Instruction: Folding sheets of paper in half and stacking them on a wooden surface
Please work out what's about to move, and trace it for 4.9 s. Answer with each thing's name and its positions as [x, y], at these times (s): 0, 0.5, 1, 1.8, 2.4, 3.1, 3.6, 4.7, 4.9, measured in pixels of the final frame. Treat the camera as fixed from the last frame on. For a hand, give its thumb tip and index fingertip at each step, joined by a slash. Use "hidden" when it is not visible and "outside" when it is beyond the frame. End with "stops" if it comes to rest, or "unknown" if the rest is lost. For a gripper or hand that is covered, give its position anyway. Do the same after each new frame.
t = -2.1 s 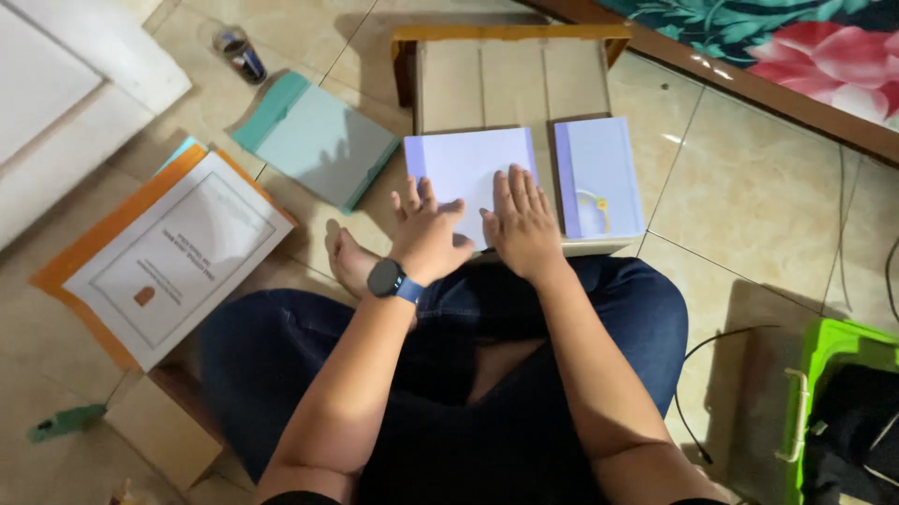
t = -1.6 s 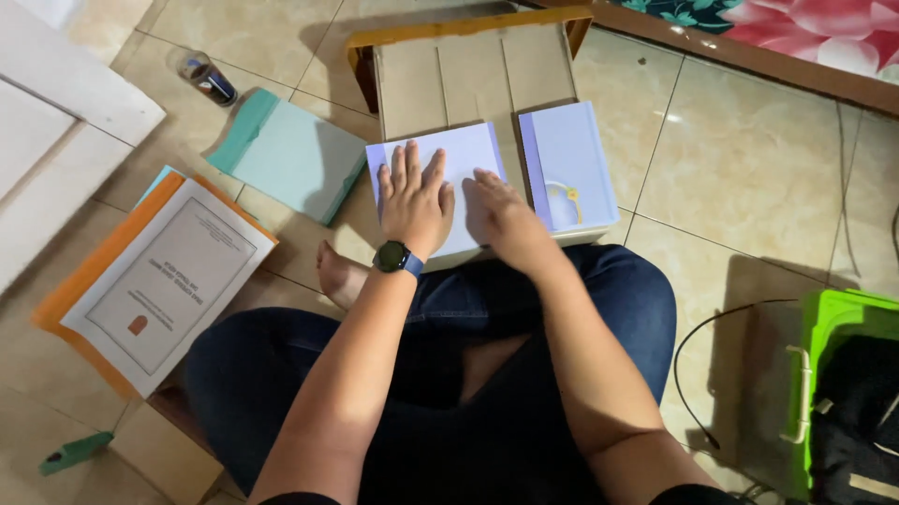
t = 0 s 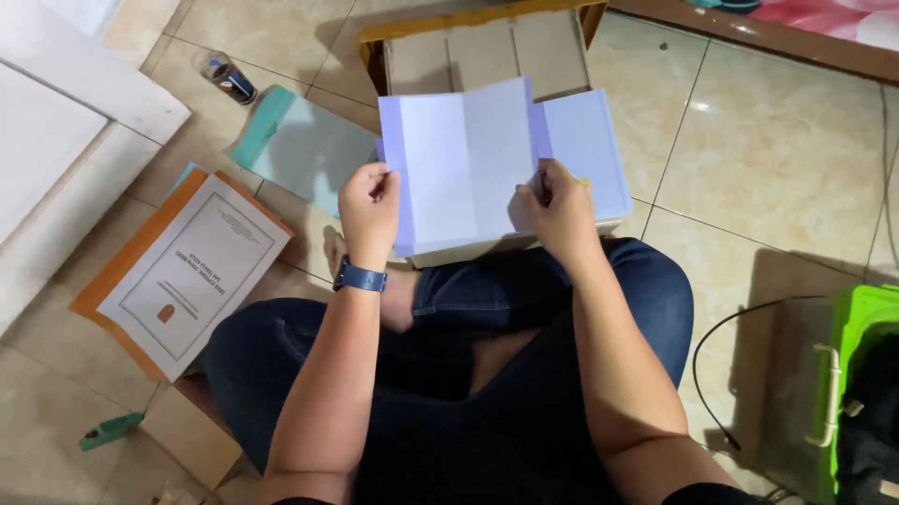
lavender folded paper sheet: [465, 166] [447, 177] [448, 180] [444, 175] [437, 178] [434, 180] [434, 180] hidden hidden
lavender folded paper sheet: [584, 156] [584, 156] [584, 156] [584, 156] [584, 156] [565, 143] [573, 137] [439, 181] [437, 184]
left hand: [395, 176]/[392, 171] [387, 186]/[383, 181] [401, 199]/[388, 164] [444, 199]/[432, 160] [428, 195]/[415, 157] [556, 180]/[527, 157] [563, 178]/[542, 145] [390, 202]/[360, 170] [442, 192]/[418, 158]
right hand: [523, 193]/[530, 172] [506, 198]/[518, 170] [507, 199]/[518, 171] [475, 203]/[460, 174] [451, 204]/[435, 162] [569, 191]/[612, 153] [582, 196]/[609, 164] [509, 183]/[518, 159] [506, 186]/[517, 160]

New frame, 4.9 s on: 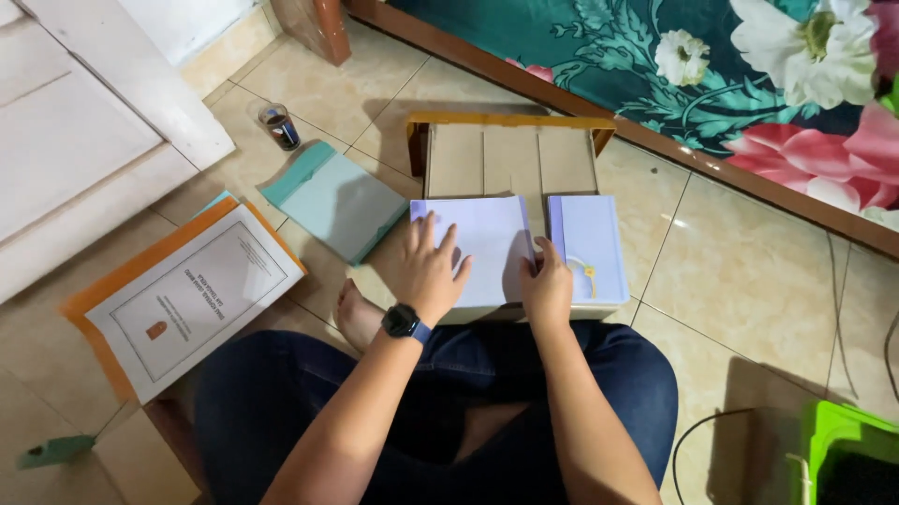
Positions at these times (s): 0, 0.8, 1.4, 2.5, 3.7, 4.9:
lavender folded paper sheet: [472, 251] [464, 245] [471, 250] [492, 250] hidden hidden
lavender folded paper sheet: [587, 248] [587, 248] [587, 248] [604, 236] [485, 248] [475, 245]
left hand: [470, 259]/[454, 227] [461, 251]/[459, 221] [462, 257]/[458, 224] [590, 272]/[582, 267] [439, 266]/[428, 229] [468, 264]/[457, 225]
right hand: [523, 264]/[536, 243] [480, 286]/[469, 254] [485, 293]/[476, 253] [595, 275]/[635, 253] [538, 278]/[548, 255] [475, 233]/[469, 200]

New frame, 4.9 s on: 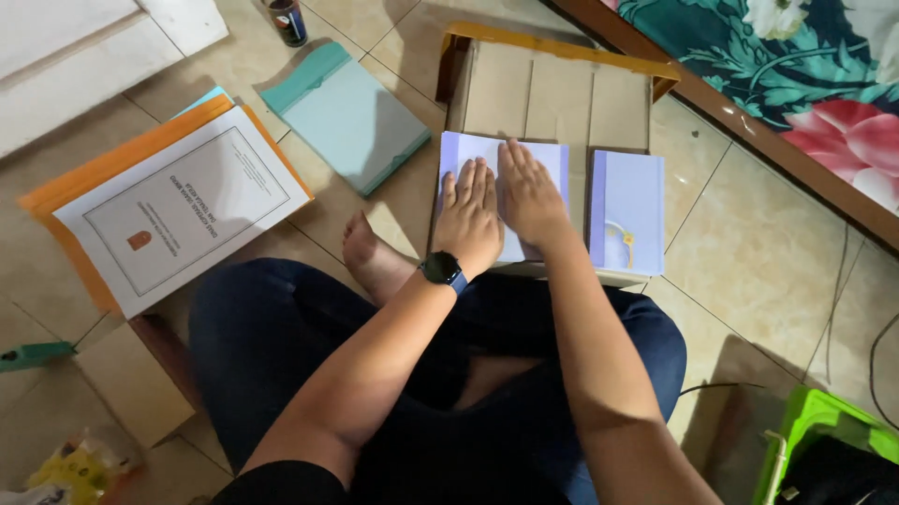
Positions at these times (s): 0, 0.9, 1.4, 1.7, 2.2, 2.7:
lavender folded paper sheet: [627, 212] [627, 212] [627, 222] [630, 213] [647, 208] [543, 184]
left hand: [494, 216]/[487, 171] [519, 222]/[516, 185] [588, 247]/[586, 221] [608, 248]/[595, 218] [632, 220]/[627, 215] [476, 187]/[466, 171]
right hand: [505, 182]/[504, 144] [522, 226]/[551, 194] [624, 259]/[664, 223] [627, 251]/[666, 220] [647, 231]/[667, 223] [596, 234]/[605, 215]

